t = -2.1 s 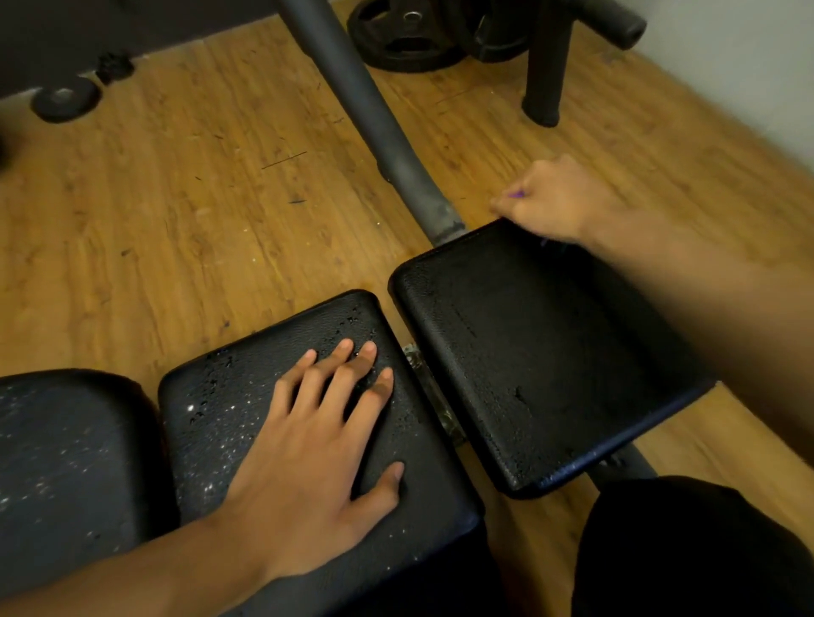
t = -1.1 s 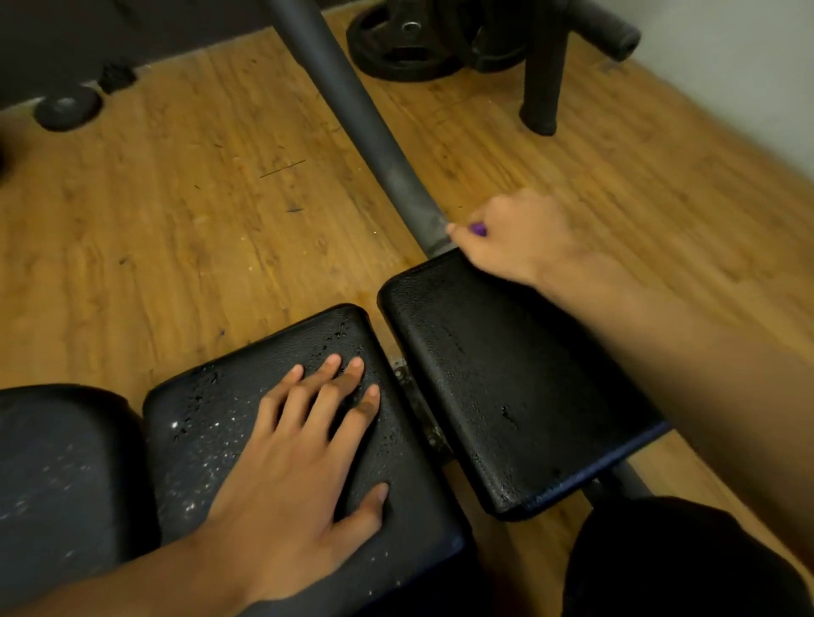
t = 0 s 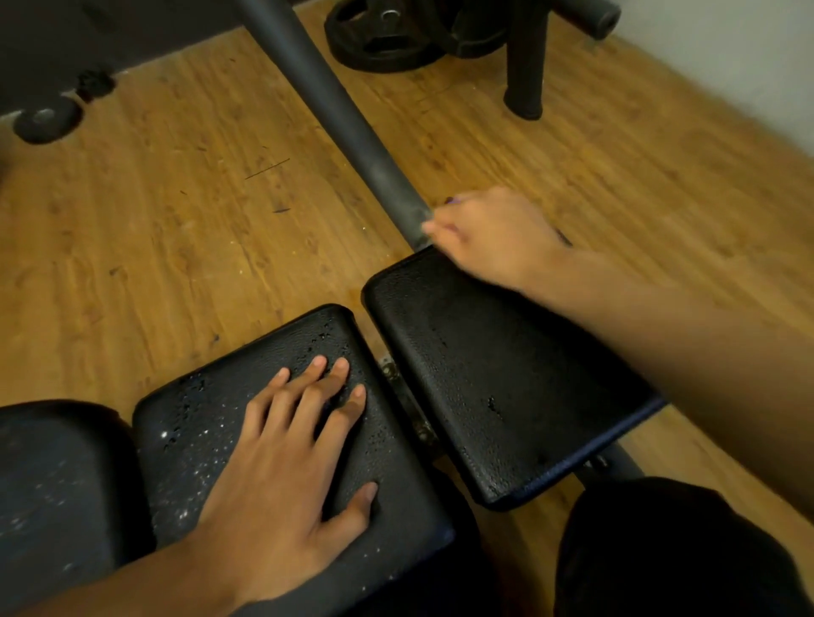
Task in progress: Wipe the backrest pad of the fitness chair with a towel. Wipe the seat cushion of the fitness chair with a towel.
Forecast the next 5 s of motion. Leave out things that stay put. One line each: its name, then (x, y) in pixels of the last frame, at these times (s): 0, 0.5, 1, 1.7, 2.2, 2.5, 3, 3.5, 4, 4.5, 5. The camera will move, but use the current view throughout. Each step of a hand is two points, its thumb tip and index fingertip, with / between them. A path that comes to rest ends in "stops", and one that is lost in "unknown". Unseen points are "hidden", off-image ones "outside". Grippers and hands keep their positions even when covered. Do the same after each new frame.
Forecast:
purple and grey towel: (453, 202) (445, 310) (406, 529) (425, 614) (398, 583) (383, 589) (414, 541) (443, 514) (363, 582) outside (320, 602)
left hand: (372, 487)/(357, 395) (380, 497)/(364, 397) outside/(255, 534) outside/(251, 573) outside/(251, 566) outside/(253, 559) outside/(271, 547) outside/(272, 543) outside/(271, 545) outside/(267, 542) outside/(263, 539)
right hand: (424, 219)/(448, 237) (399, 322)/(407, 278) (359, 519)/(394, 447) (409, 583)/(463, 534) (358, 596)/(435, 539) outside/(431, 545) (400, 559)/(479, 532) (431, 540)/(495, 514) (342, 605)/(418, 571) outside (290, 614)/(376, 589)

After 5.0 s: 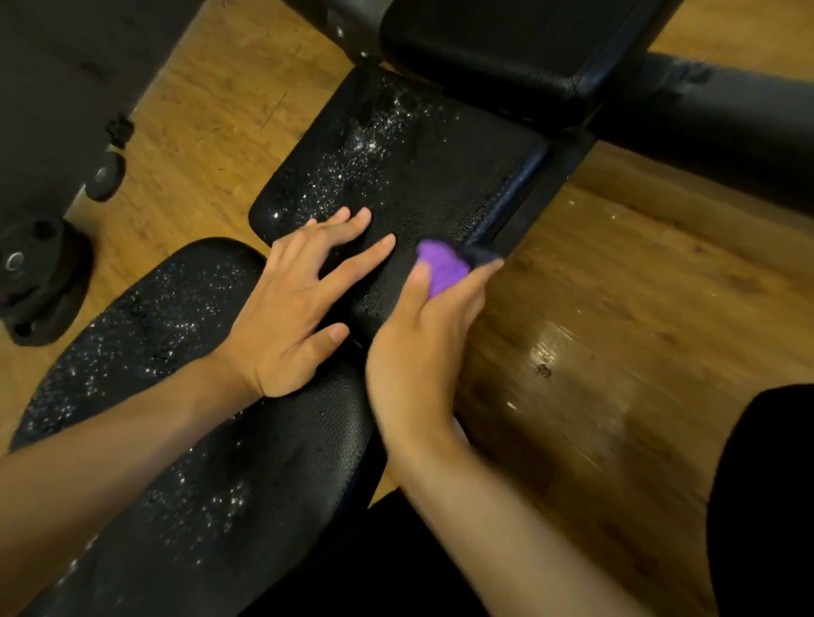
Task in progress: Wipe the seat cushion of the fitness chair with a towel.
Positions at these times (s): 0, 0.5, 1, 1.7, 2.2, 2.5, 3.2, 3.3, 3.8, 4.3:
purple and grey towel: (452, 266) (499, 171) (507, 140) (455, 237) (415, 298) (498, 173) (426, 270) (472, 207) (490, 182) (506, 165)
right hand: (427, 266)/(498, 253) (504, 181)/(560, 162) (518, 160)/(558, 125) (442, 245)/(514, 222) (390, 313)/(473, 285) (488, 178)/(562, 159) (418, 275)/(491, 247) (468, 208)/(541, 183) (482, 175)/(563, 153) (490, 169)/(567, 158)

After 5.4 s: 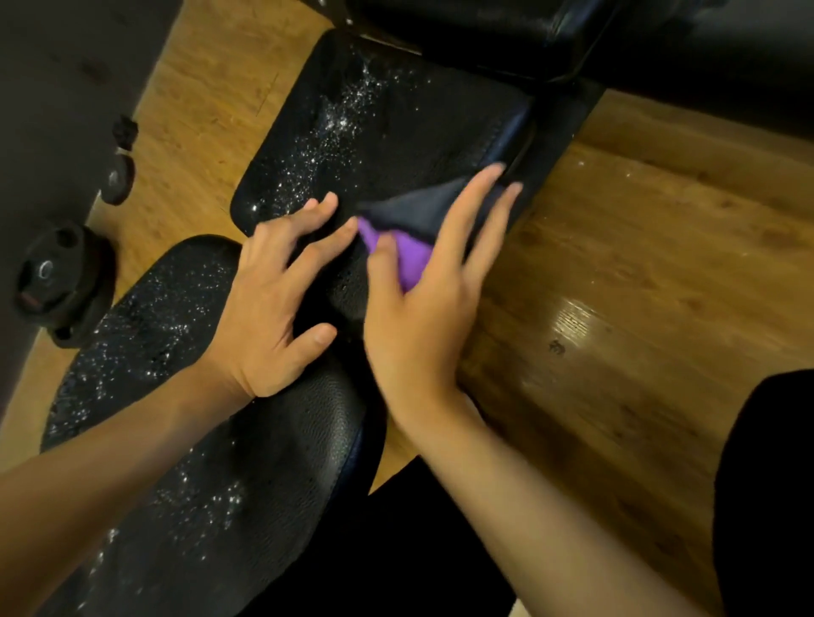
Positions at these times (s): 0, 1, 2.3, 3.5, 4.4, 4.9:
purple and grey towel: (411, 235) (451, 186) (431, 134) (399, 138) (372, 91) (333, 52)
left hand: (347, 305)/(349, 219) (347, 304)/(350, 219) (357, 321)/(355, 226) (350, 297)/(348, 212) (397, 316)/(359, 202) (396, 309)/(362, 204)
right hand: (390, 230)/(485, 176) (428, 201)/(525, 167) (417, 151)/(409, 98) (426, 155)/(363, 134) (378, 89)/(360, 44) (361, 91)/(347, 38)

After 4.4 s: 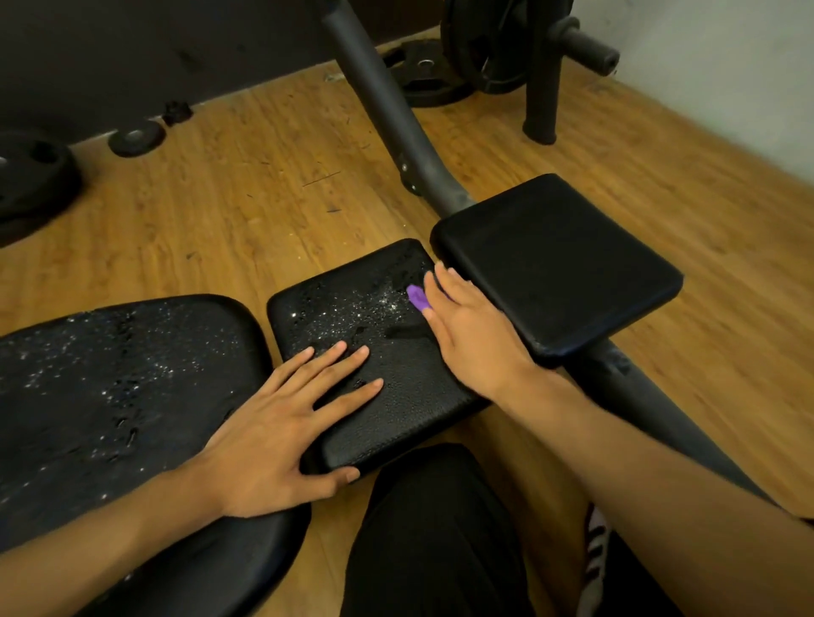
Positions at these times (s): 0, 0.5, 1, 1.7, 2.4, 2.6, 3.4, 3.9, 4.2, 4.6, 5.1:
purple and grey towel: (422, 300) (412, 265) (403, 235) (407, 236) (412, 242) (430, 259) (408, 247) (401, 271) (408, 245) (451, 314) (435, 282)
left hand: (360, 470)/(380, 375) (363, 465)/(380, 374) (361, 468)/(381, 372) (357, 469)/(379, 373) (358, 466)/(378, 373) (360, 462)/(379, 373) (363, 457)/(381, 372) stops
right hand: (428, 306)/(430, 269) (416, 299)/(424, 260) (409, 264)/(417, 225) (415, 266)/(417, 224) (404, 266)/(420, 226) (416, 291)/(435, 245) (402, 264)/(412, 226) (411, 293)/(417, 242) (407, 265)/(421, 226) (447, 340)/(465, 284) (434, 297)/(447, 262)

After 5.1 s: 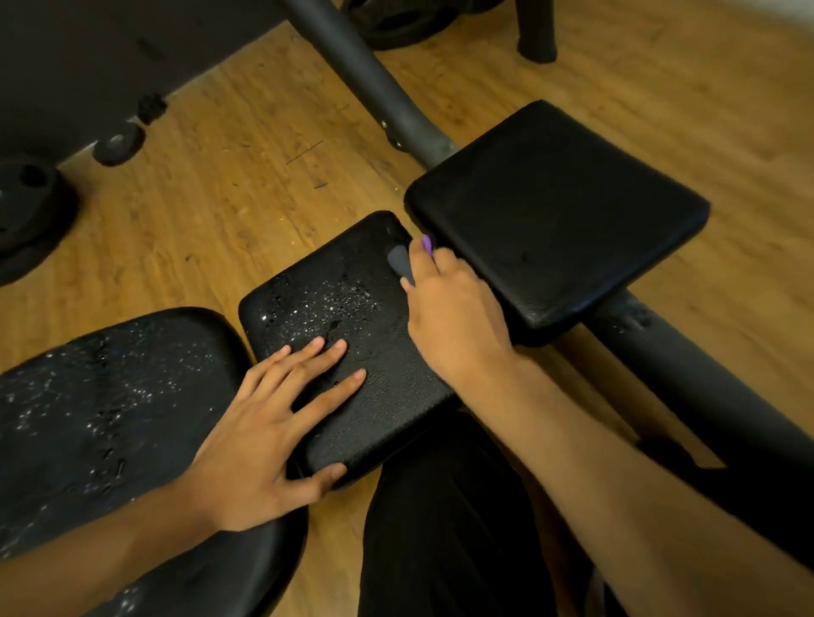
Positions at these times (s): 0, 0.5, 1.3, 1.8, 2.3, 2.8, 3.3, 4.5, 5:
purple and grey towel: (410, 258) (372, 201) (373, 215) (447, 343) (395, 262) (360, 262) (390, 318) (395, 318) (393, 311)
left hand: (348, 460)/(359, 367) (349, 463)/(360, 364) (349, 464)/(359, 366) (350, 461)/(360, 365) (351, 461)/(360, 364) (350, 462)/(359, 366) (330, 472)/(325, 387) (284, 521)/(277, 417) (286, 517)/(280, 414)
right hand: (409, 276)/(421, 233) (375, 229)/(380, 188) (380, 242)/(379, 191) (405, 397)/(412, 333) (400, 283)/(402, 231) (356, 237)/(352, 228) (354, 339)/(355, 260) (391, 351)/(373, 290) (393, 344)/(375, 293)

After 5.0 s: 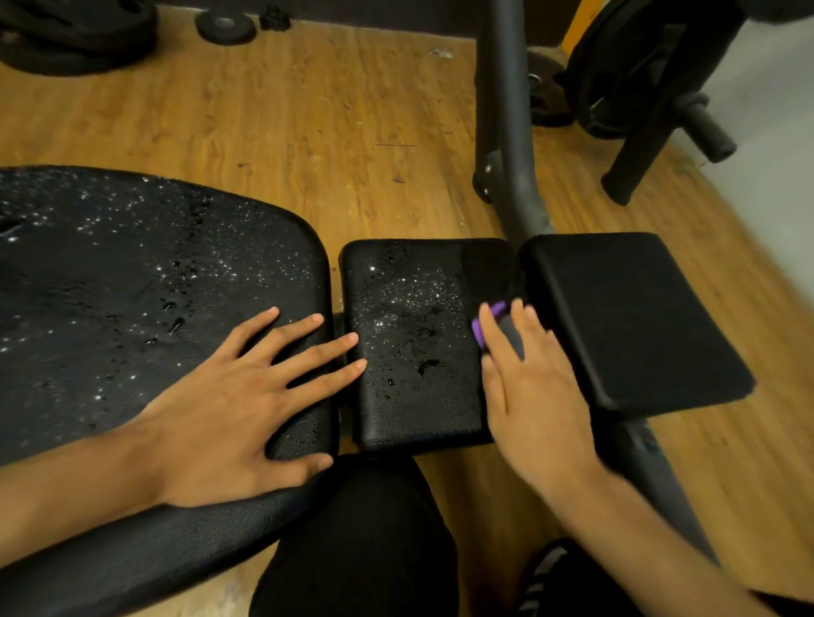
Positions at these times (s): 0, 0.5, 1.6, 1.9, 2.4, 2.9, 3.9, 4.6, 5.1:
purple and grey towel: (500, 329) (490, 278) (491, 274) (510, 305) (511, 327) (523, 363) (491, 231) (487, 264) (463, 228)
left hand: (330, 459)/(359, 362) (331, 450)/(359, 359) (330, 447)/(359, 358) (331, 447)/(360, 360) (332, 449)/(363, 357) (332, 450)/(363, 358) (334, 441)/(365, 353) (336, 428)/(365, 348) (336, 427)/(363, 349)
right hand: (487, 356)/(488, 306) (482, 302)/(486, 262) (477, 298)/(487, 259) (488, 319)/(507, 286) (494, 346)/(502, 309) (513, 387)/(511, 346) (481, 242)/(485, 217) (471, 283)/(479, 252) (448, 236)/(449, 223)

